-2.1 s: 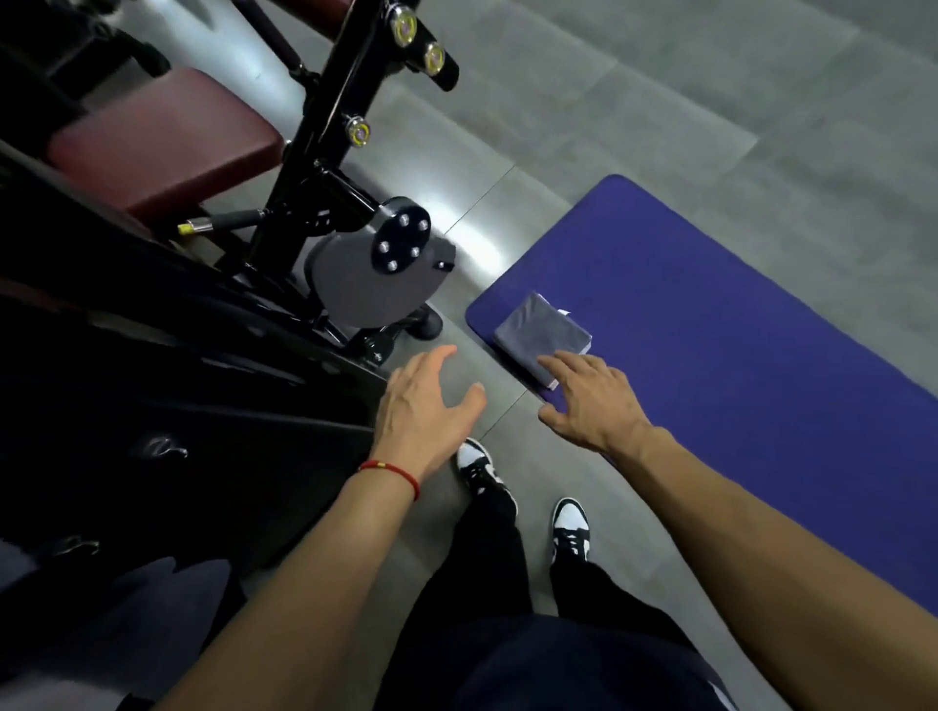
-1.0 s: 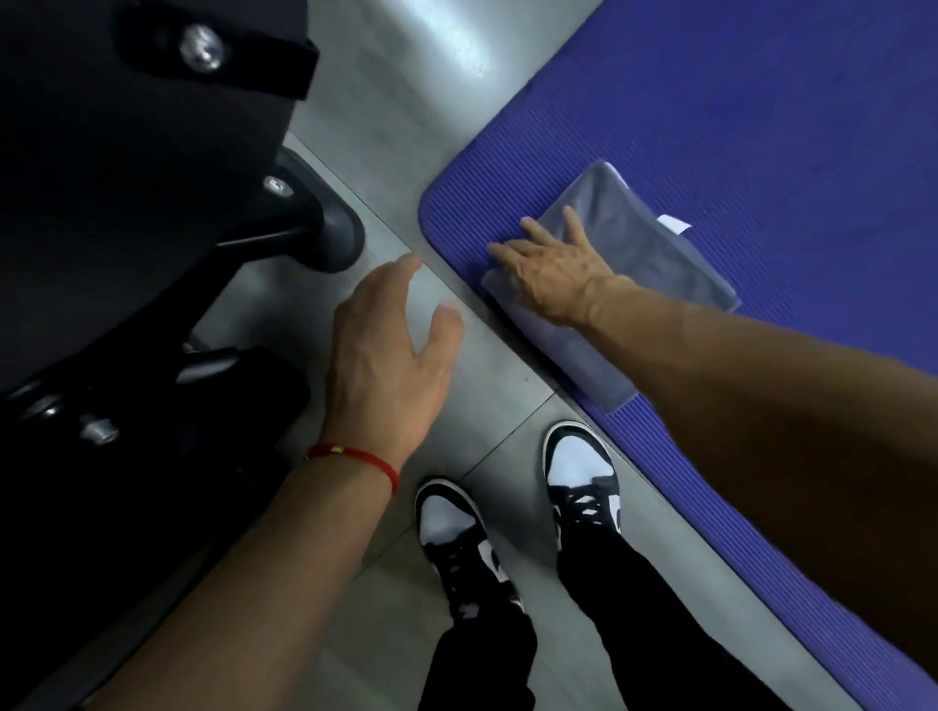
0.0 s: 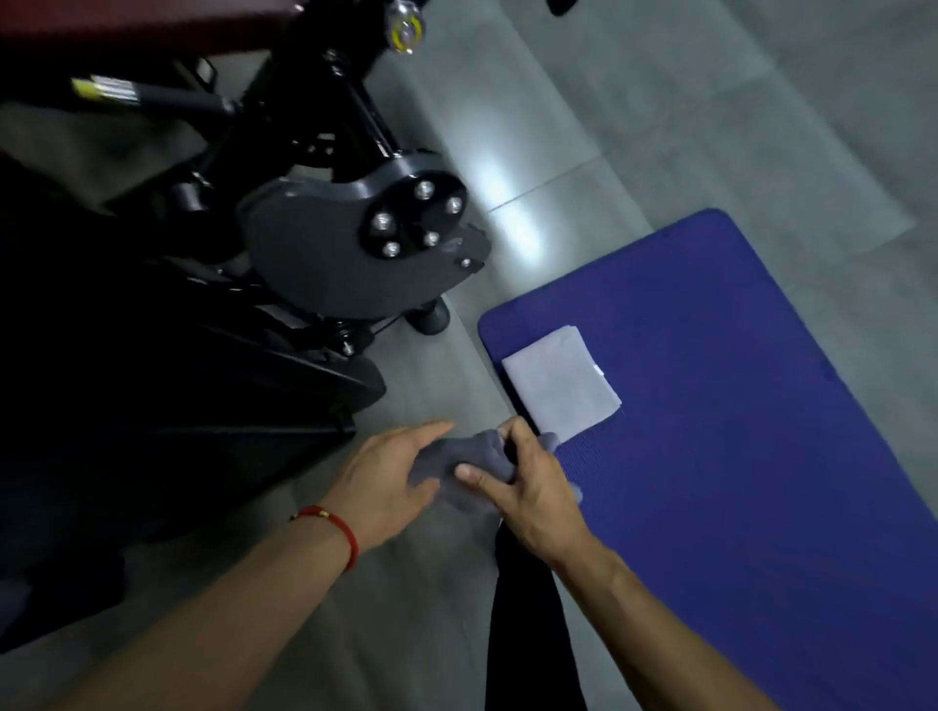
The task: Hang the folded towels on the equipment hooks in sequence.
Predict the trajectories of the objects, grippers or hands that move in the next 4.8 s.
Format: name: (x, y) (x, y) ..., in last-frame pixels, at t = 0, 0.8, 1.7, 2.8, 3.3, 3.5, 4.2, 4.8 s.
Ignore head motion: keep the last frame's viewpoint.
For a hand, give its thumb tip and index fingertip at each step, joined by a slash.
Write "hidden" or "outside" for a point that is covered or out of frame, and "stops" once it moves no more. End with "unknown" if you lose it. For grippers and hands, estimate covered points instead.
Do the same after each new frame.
dark gray towel: (476, 466) outside outside outside outside outside outside outside
left hand: (436, 479)/(445, 422) outside outside outside outside outside outside (158, 552)/(147, 528)
right hand: (460, 473)/(494, 458) outside outside outside outside outside (4, 550)/(1, 567) (182, 500)/(161, 489)

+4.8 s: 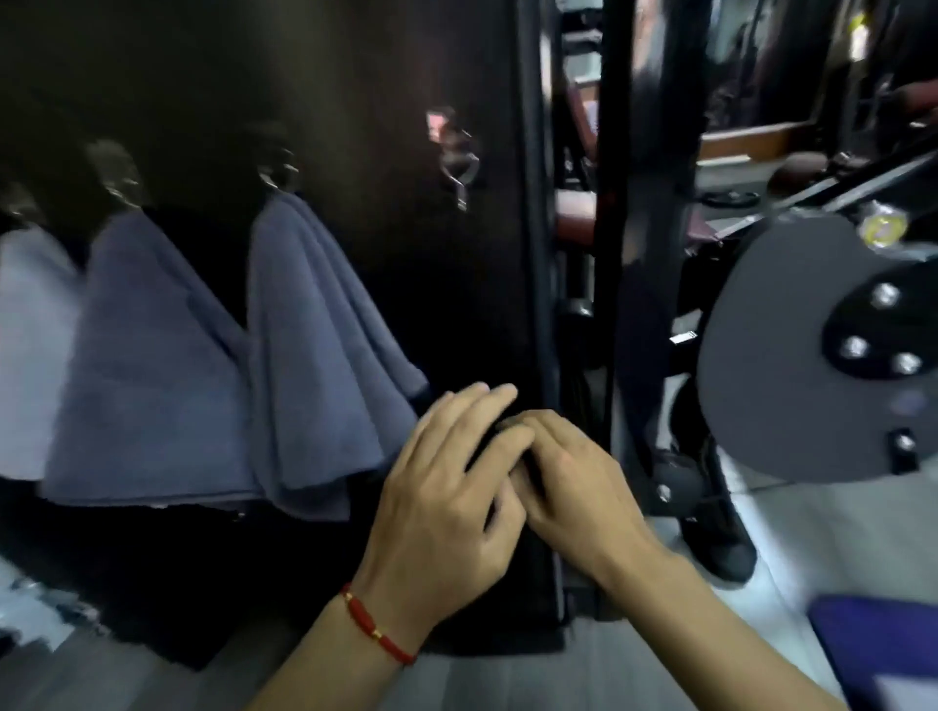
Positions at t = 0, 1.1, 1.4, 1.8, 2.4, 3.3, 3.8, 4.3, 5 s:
light gray towel: (909, 695) outside outside outside (467, 636) (492, 342) (507, 370) (520, 354) (486, 337)
left hand: (495, 471)/(522, 422) outside/(715, 674) outside/(733, 691) (641, 686)/(644, 675) (438, 515)/(447, 495) (435, 182)/(428, 184) (426, 270)/(453, 235) (460, 376)/(438, 292) (459, 528)/(520, 449)
right hand: (513, 461)/(504, 435) outside/(905, 689) outside (656, 704)/(670, 655) (484, 516)/(476, 511) (493, 177)/(493, 172) (508, 226)/(485, 224) (520, 342)/(514, 319) (579, 473)/(577, 428)

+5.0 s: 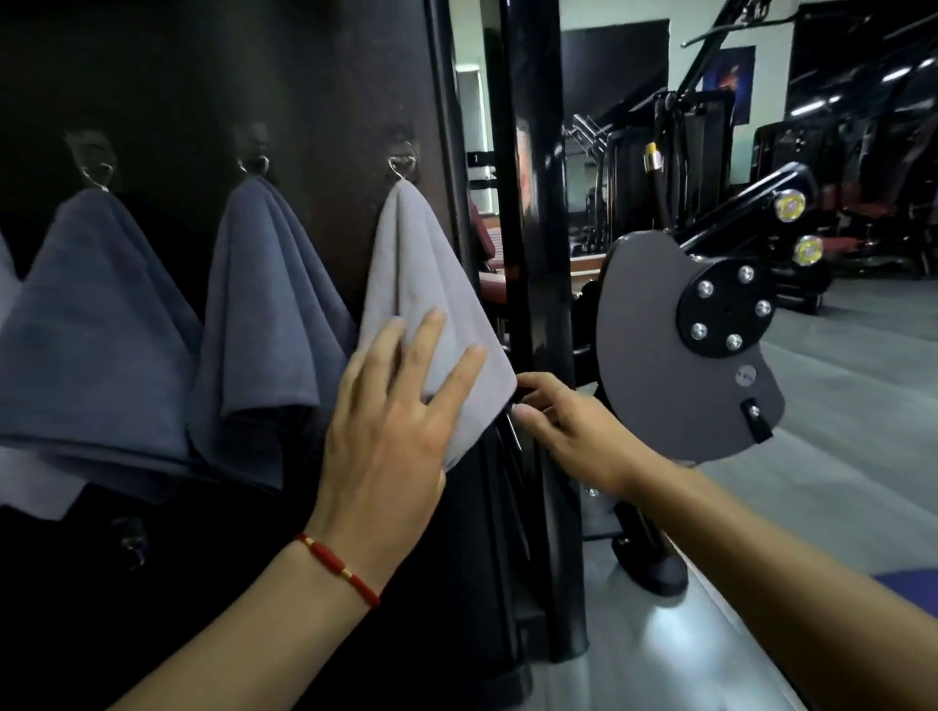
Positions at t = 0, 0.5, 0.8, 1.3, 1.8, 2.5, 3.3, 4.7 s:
light gray towel: outside outside outside outside (695, 691) outside (107, 665) (121, 682)
left hand: (419, 419)/(466, 348) (723, 657)/(722, 586) (735, 636)/(727, 580) (676, 658)/(669, 579) outside/(679, 665) (122, 694)/(148, 667) (105, 561)/(118, 558) (142, 707)/(47, 642)
right hand: (515, 407)/(508, 379) (821, 669)/(805, 670) (897, 699)/(852, 664) (851, 684)/(842, 673) (695, 664)/(684, 633) (162, 680)/(162, 671) (195, 573)/(182, 559) outside/(221, 682)

